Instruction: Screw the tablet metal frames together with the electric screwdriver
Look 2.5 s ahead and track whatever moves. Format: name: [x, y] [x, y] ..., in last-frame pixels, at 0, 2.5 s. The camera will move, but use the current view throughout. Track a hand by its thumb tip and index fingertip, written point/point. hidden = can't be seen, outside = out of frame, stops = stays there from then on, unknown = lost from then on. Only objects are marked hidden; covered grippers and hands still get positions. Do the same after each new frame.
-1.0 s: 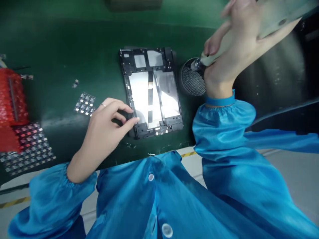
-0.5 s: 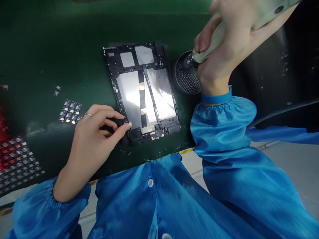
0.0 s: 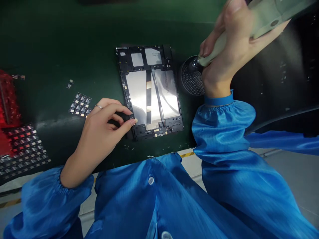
pale green electric screwdriver: [259, 20] [154, 101]
left hand: [134, 121]/[131, 116] [131, 113]/[136, 116]
right hand: outside [87, 134]/[96, 77]

